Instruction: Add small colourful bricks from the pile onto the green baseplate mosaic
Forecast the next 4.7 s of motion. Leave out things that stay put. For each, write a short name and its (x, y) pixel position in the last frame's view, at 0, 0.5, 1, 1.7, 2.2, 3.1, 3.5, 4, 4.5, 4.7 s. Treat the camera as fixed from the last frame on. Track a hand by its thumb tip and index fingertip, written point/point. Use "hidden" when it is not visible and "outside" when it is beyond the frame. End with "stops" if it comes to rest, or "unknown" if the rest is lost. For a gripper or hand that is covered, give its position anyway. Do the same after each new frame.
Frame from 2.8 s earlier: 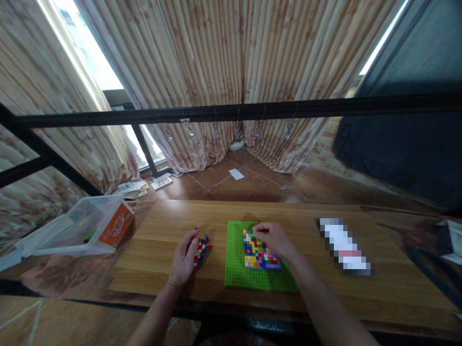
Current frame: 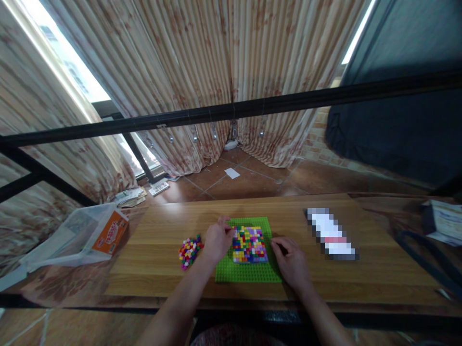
small green brick: hidden hidden hidden hidden hidden (213, 230) (228, 231) hidden hidden hidden
left hand: (231, 230)/(233, 221) (233, 231)/(237, 228) (235, 232)/(237, 231) (210, 243)/(213, 238) (197, 238)/(200, 241) (211, 229)/(214, 228) (227, 234)/(227, 231) (233, 231)/(238, 236) (235, 232)/(239, 233) (233, 232)/(239, 228)

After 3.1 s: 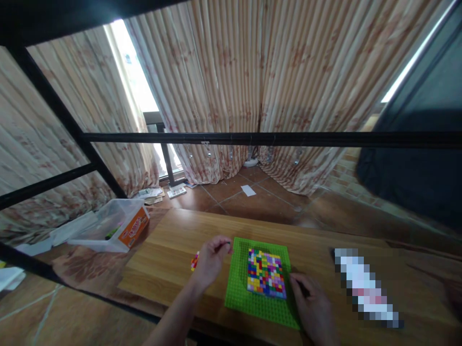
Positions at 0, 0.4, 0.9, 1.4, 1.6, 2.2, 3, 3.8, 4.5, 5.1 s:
small green brick: (230, 246) (246, 251) hidden hidden hidden hidden hidden hidden hidden hidden
left hand: (229, 245)/(231, 245) (246, 254)/(245, 251) (251, 252)/(255, 260) (252, 254)/(256, 256) (250, 253)/(256, 250) (249, 249)/(252, 243) (253, 250)/(259, 248) (207, 258)/(210, 253) (215, 261)/(218, 265) (235, 278)/(238, 282)

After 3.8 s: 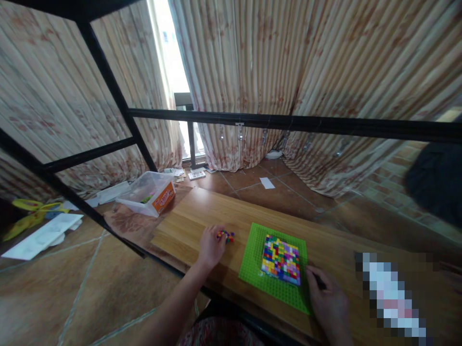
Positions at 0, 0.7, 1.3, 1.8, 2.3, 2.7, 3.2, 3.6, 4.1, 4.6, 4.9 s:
left hand: (225, 234)/(229, 230) (233, 238)/(235, 242) (251, 256)/(253, 260) (250, 256)/(252, 259) (239, 252)/(242, 256) (253, 254)/(260, 255) (268, 239)/(272, 242) (274, 240)/(278, 245) (272, 239)/(277, 244) (271, 234)/(277, 232) (274, 237)/(279, 239)

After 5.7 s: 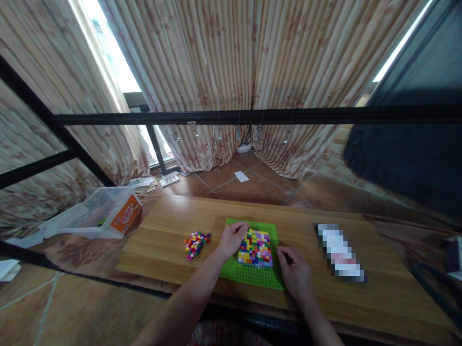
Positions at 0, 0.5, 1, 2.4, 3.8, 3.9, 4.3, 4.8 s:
left hand: (246, 227)/(251, 228) (205, 235)/(207, 234) (206, 243)/(212, 242) (247, 233)/(251, 234) (246, 228)/(252, 230) (246, 228)/(252, 231) (246, 228)/(251, 232) (250, 227)/(248, 239)

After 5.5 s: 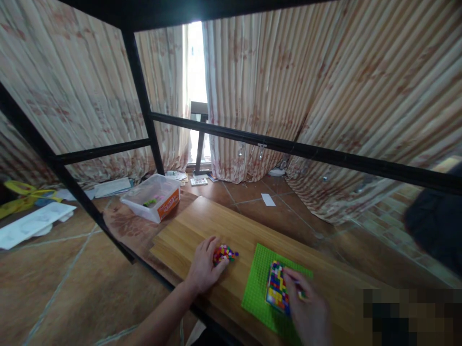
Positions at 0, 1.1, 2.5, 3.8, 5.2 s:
left hand: (227, 260)/(223, 241) (234, 261)/(236, 256) (235, 262)/(237, 256) (232, 262)/(238, 259) (233, 266)/(239, 259)
right hand: (286, 279)/(282, 275) (298, 280)/(290, 275) (290, 269)/(290, 266) (264, 286)/(255, 283) (241, 265)/(235, 265)

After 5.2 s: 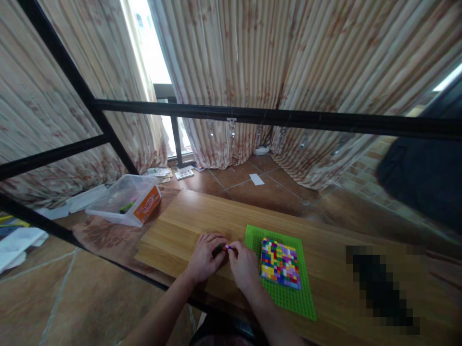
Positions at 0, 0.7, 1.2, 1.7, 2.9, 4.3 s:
small purple brick: (227, 247) (225, 245) (247, 249) (292, 248) (277, 241) hidden
left hand: (224, 252)/(230, 244) (222, 245)/(225, 248) (221, 243)/(223, 243) (221, 243)/(223, 243) (221, 243)/(223, 243) (262, 287)/(264, 297)
right hand: (232, 249)/(226, 251) (230, 248)/(223, 249) (247, 252)/(247, 249) (291, 252)/(286, 247) (278, 243)/(275, 241) (267, 300)/(261, 289)

